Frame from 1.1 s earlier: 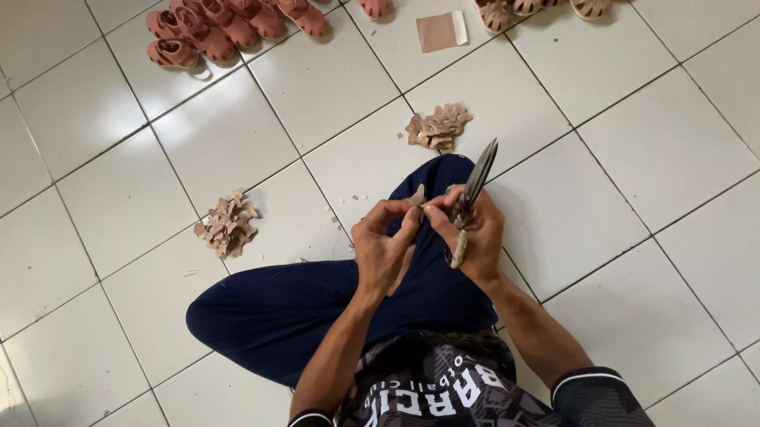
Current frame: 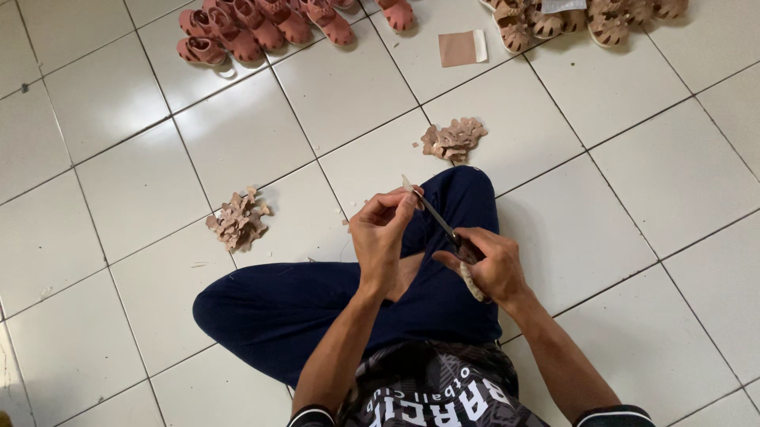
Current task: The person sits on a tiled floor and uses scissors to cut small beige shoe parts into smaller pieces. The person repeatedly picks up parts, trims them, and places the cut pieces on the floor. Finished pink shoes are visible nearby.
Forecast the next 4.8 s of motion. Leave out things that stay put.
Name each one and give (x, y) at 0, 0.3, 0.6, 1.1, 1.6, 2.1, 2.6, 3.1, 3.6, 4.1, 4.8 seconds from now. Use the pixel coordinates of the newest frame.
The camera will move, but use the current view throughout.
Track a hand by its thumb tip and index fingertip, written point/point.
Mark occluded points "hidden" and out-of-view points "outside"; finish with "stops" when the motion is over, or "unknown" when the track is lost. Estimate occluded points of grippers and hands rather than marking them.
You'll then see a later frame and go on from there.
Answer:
large metal scissors: (456, 241) (456, 246) (459, 229) (447, 220) (401, 261) (457, 225) (488, 124) (513, 121) (513, 173) (503, 185) (462, 245)
small beige shoe part: (410, 189) (410, 190) (384, 197) (202, 224) hidden hidden hidden hidden hidden hidden hidden
small beige shoe part: hidden hidden hidden hidden hidden hidden hidden (481, 123) (464, 196) (455, 202) (416, 187)
beige butterfly-shaped shoe part: hidden hidden hidden hidden hidden hidden hidden (493, 132) (476, 192) (466, 198) (428, 173)
left hand: (411, 199)/(415, 198) (411, 201)/(413, 199) (382, 207)/(381, 196) (206, 223)/(187, 220) (361, 237)/(367, 219) (346, 224)/(337, 209) (340, 227)/(335, 219) (408, 192)/(406, 184) (459, 198)/(458, 194) (449, 213)/(452, 209) (412, 186)/(415, 179)
right hand: (435, 260)/(456, 231) (441, 263)/(455, 250) (451, 240)/(456, 250) (440, 227)/(442, 240) (414, 247)/(403, 279) (465, 224)/(450, 243) (485, 118)/(491, 116) (487, 126)/(503, 121) (476, 200)/(485, 187) (469, 211)/(477, 195) (454, 264)/(456, 256)

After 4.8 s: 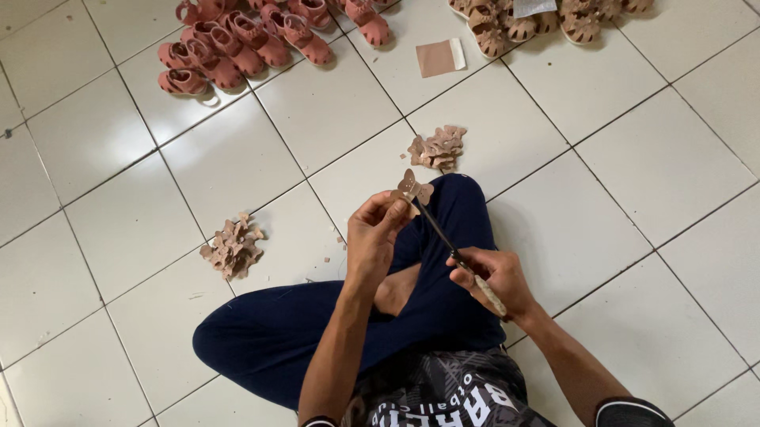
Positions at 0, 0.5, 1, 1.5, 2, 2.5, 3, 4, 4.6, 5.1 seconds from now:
large metal scissors: (456, 255) (465, 265) (494, 276) (465, 273) (468, 261) (474, 272) (517, 218) (520, 207) (509, 202) (476, 248)
small beige shoe part: (405, 202) (423, 217) (454, 230) (371, 245) hidden hidden hidden hidden hidden hidden
beige butterfly-shaped shoe part: (416, 186) (438, 205) (469, 221) (450, 221) (450, 221) (447, 218) (444, 215) (477, 216) (467, 219) (429, 205)
left hand: (401, 202)/(403, 194) (424, 217)/(422, 210) (452, 226)/(452, 216) (368, 246)/(369, 243) (206, 259)/(177, 255) (456, 236)/(463, 222) (432, 214)/(436, 205) (466, 232)/(467, 224) (463, 227)/(462, 226) (425, 204)/(426, 210)
right hand: (450, 275)/(452, 266) (459, 281)/(459, 276) (487, 282)/(489, 301) (473, 269)/(461, 290) (469, 257)/(463, 277) (479, 265)/(471, 287) (483, 231)/(488, 224) (484, 225)/(494, 212) (478, 224)/(483, 208) (454, 265)/(478, 238)

